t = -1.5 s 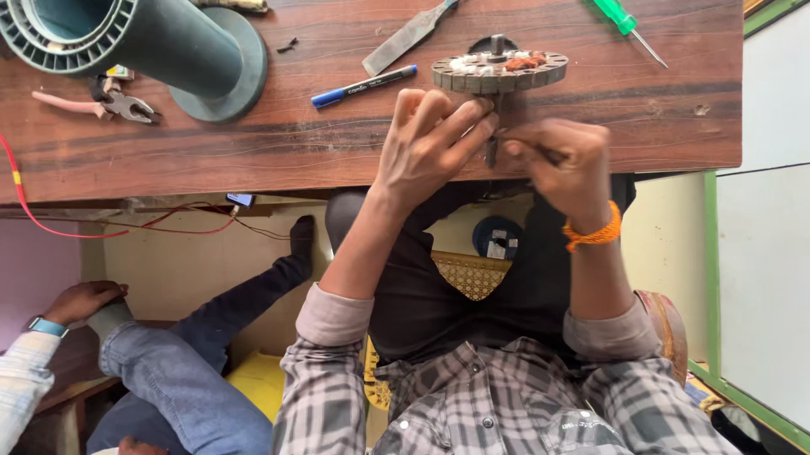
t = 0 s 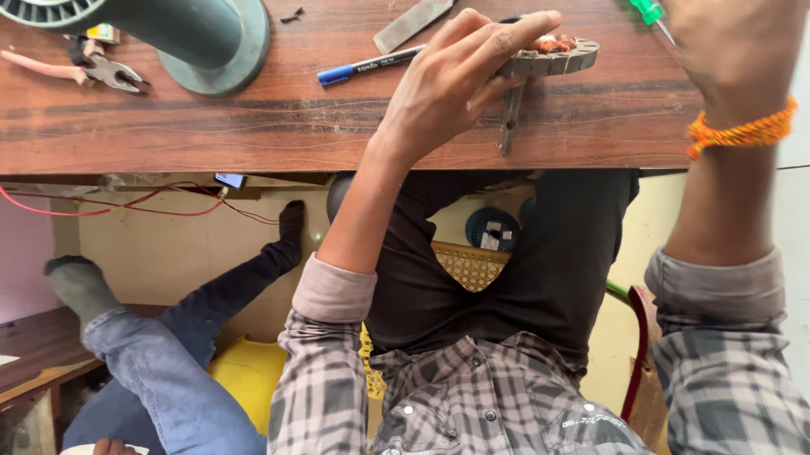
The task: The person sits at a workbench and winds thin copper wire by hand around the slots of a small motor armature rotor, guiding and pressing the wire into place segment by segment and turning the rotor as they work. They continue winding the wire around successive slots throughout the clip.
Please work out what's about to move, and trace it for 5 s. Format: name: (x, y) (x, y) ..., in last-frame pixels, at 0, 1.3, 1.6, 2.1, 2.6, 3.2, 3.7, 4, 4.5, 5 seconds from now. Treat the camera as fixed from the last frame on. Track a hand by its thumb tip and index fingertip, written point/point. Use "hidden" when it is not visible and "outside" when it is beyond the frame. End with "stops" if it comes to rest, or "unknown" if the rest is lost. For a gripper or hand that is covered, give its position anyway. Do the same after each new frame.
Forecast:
thin copper wire: hidden (542, 139) (549, 92) (545, 22) (538, 75) (529, 135) (540, 149) (559, 114) (533, 25) outside
left hand: (526, 82)/(553, 14) (516, 130)/(535, 108) (529, 112)/(531, 99) (524, 81)/(530, 74) (528, 74)/(562, 12) (533, 79)/(543, 29) (527, 129)/(543, 107) (531, 120)/(525, 106) (521, 79)/(520, 77) (533, 77)/(539, 29)
right hand: outside (554, 142)/(554, 132) (563, 84)/(576, 85) (560, 7)/outside outside (540, 135)/(544, 129) (551, 154)/(550, 143) (570, 108)/(582, 102) (549, 8)/(551, 5) outside

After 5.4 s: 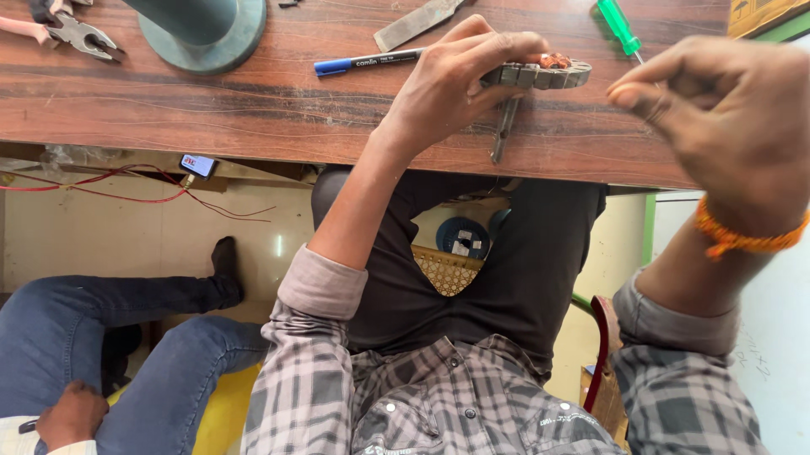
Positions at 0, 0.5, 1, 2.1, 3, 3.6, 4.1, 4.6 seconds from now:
slotted motor armature: (532, 72) (536, 74) (522, 67) (531, 75) (514, 75) (496, 77) (515, 77) (531, 81)
thin copper wire: (600, 91) (507, 148) (537, 126) (611, 47) (500, 154) (507, 105) (539, 35) (590, 65)
left hand: (524, 96)/(543, 39) (510, 101)/(539, 69) (515, 128)/(513, 117) (526, 96)/(567, 28) (490, 143)/(525, 119) (496, 133)/(493, 121) (500, 104)/(499, 96) (522, 103)/(550, 54)
right hand: (622, 92)/(628, 86) (513, 153)/(512, 145) (549, 126)/(555, 120) (628, 40)/(633, 40) (505, 151)/(510, 146) (518, 90)/(534, 85) (557, 22)/(561, 18) (607, 56)/(612, 57)

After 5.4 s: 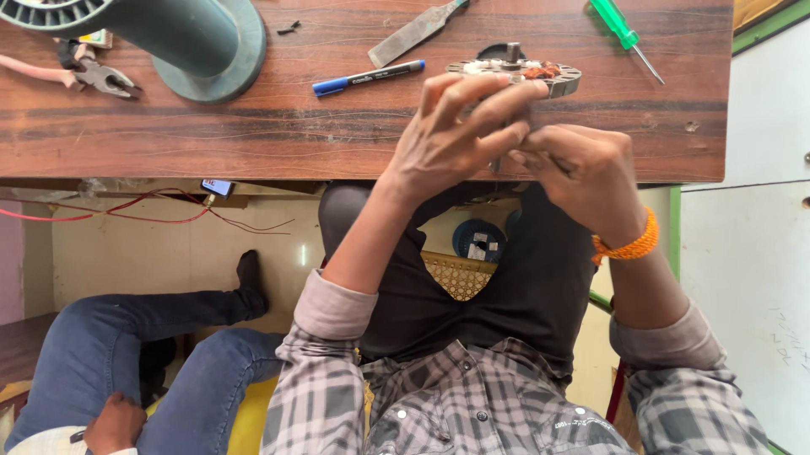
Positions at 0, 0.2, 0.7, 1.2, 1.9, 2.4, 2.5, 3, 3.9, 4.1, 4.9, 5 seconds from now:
thin copper wire: (513, 152) (535, 146) (517, 72) (569, 41) (523, 132) (533, 145) (538, 144) (520, 58) (562, 95) (536, 131) (550, 139) (539, 120)
left hand: (510, 139)/(524, 123) (511, 137)/(521, 124) (512, 108)/(502, 105) (521, 113)/(518, 95) (520, 104)/(532, 43) (510, 136)/(519, 123) (509, 133)/(512, 124) (508, 112)/(493, 112) (527, 106)/(535, 58) (525, 103)/(539, 59) (515, 137)/(516, 130) (520, 137)/(512, 130)
right hand: (520, 148)/(523, 142) (544, 152)/(549, 142) (533, 54)/(533, 49) (583, 29)/(593, 23) (529, 136)/(531, 124) (544, 156)/(542, 145) (555, 154)/(558, 142) (533, 42)/(538, 38) (581, 103)/(586, 93) (540, 138)/(544, 131) (565, 138)/(570, 132) (552, 107)/(560, 105)

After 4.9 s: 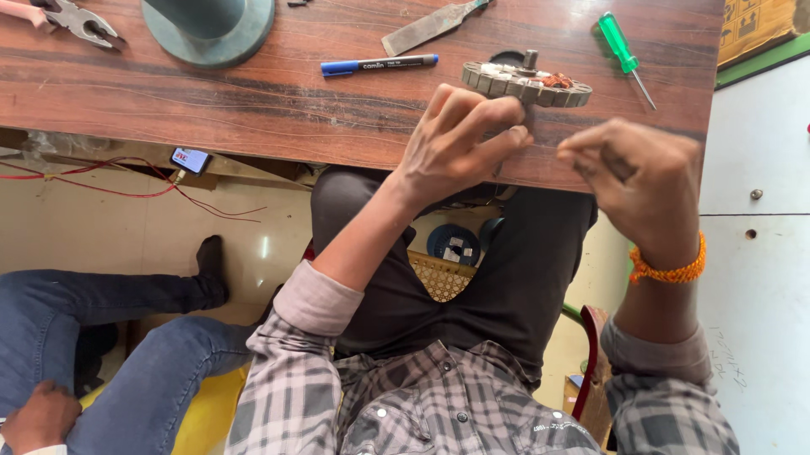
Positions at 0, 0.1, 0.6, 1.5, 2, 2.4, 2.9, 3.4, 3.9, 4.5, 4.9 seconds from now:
thin copper wire: (547, 149) (539, 129) (537, 67) (561, 114) (513, 161) (546, 132) (541, 48) (611, 66) (517, 163) (536, 147) (527, 62)
left hand: (512, 145)/(515, 137) (517, 145)/(512, 137) (516, 110)/(509, 113) (519, 118)/(540, 81) (503, 148)/(541, 129) (511, 141)/(501, 136) (510, 112)/(501, 105) (524, 115)/(561, 52) (520, 117)/(535, 72) (516, 149)/(513, 139) (508, 120)/(503, 112)
right hand: (561, 150)/(568, 145) (553, 118)/(562, 118) (559, 50)/(555, 49) (582, 126)/(588, 119) (520, 157)/(524, 151) (560, 129)/(574, 129) (564, 32)/(572, 29) (629, 55)/(633, 53) (524, 163)/(528, 159) (552, 151)/(559, 141) (541, 50)/(546, 45)

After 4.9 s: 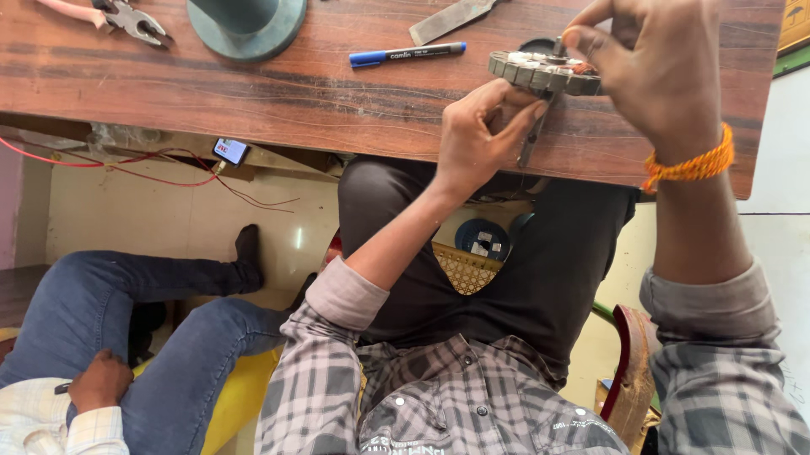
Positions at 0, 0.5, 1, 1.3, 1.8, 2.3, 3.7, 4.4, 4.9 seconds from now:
slotted motor armature: (551, 72) (577, 78) (569, 82) (568, 83) (564, 81) (554, 75) (566, 86) (563, 79) (538, 75)
thin copper wire: (561, 48) (634, 33) (583, 124) (574, 118) (547, 151) (567, 155) (627, 88) (541, 157) (555, 88)
left hand: (539, 109)/(535, 101) (560, 102)/(597, 56) (553, 108)/(574, 55) (554, 106)/(569, 62) (552, 104)/(571, 60) (535, 140)/(542, 133) (549, 108)/(567, 65) (530, 147)/(541, 127) (540, 120)/(525, 117)
right hand: (576, 35)/(581, 29) (647, 23)/(651, 15) (596, 127)/(605, 121) (582, 123)/(591, 125) (560, 154)/(561, 148) (583, 159)/(582, 154) (648, 84)/(655, 81) (546, 155)/(548, 149) (570, 71)/(578, 67)

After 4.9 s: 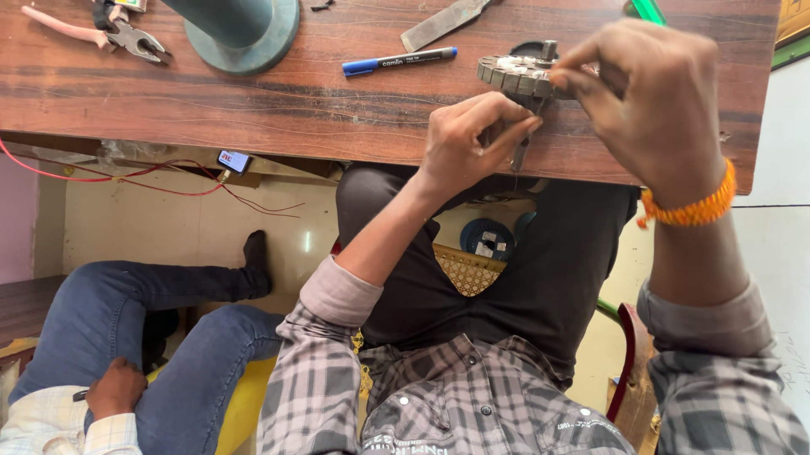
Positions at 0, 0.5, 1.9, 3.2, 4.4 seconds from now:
slotted motor armature: (532, 76) (548, 77) (558, 84) (535, 74) (563, 81)
thin copper wire: (548, 88) (559, 58) (590, 108) (551, 101) (614, 31)
left hand: (536, 121)/(520, 118) (543, 103)/(534, 102) (547, 105)/(563, 63) (535, 119)/(521, 115) (555, 104)/(583, 52)
right hand: (562, 72)/(570, 67) (573, 38)/(572, 35) (602, 113)/(612, 105) (571, 92)/(582, 91) (627, 19)/(638, 15)

